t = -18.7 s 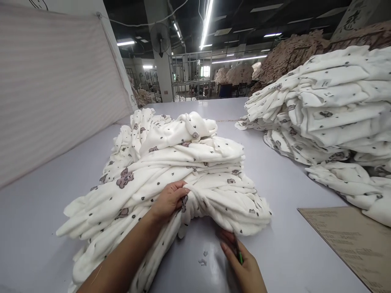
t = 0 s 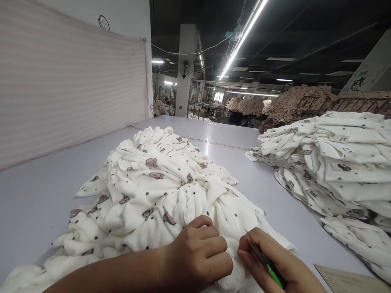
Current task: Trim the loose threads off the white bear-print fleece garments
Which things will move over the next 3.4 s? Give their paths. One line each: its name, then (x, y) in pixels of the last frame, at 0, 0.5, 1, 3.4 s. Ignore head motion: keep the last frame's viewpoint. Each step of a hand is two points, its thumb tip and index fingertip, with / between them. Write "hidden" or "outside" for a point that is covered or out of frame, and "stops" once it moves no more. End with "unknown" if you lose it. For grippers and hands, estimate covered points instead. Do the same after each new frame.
white bear-print fleece garment: (223, 236) (227, 235) (212, 237) hidden
left hand: (224, 253)/(214, 272) (227, 254)/(214, 272) (197, 206)/(207, 202) (163, 154)/(156, 142)

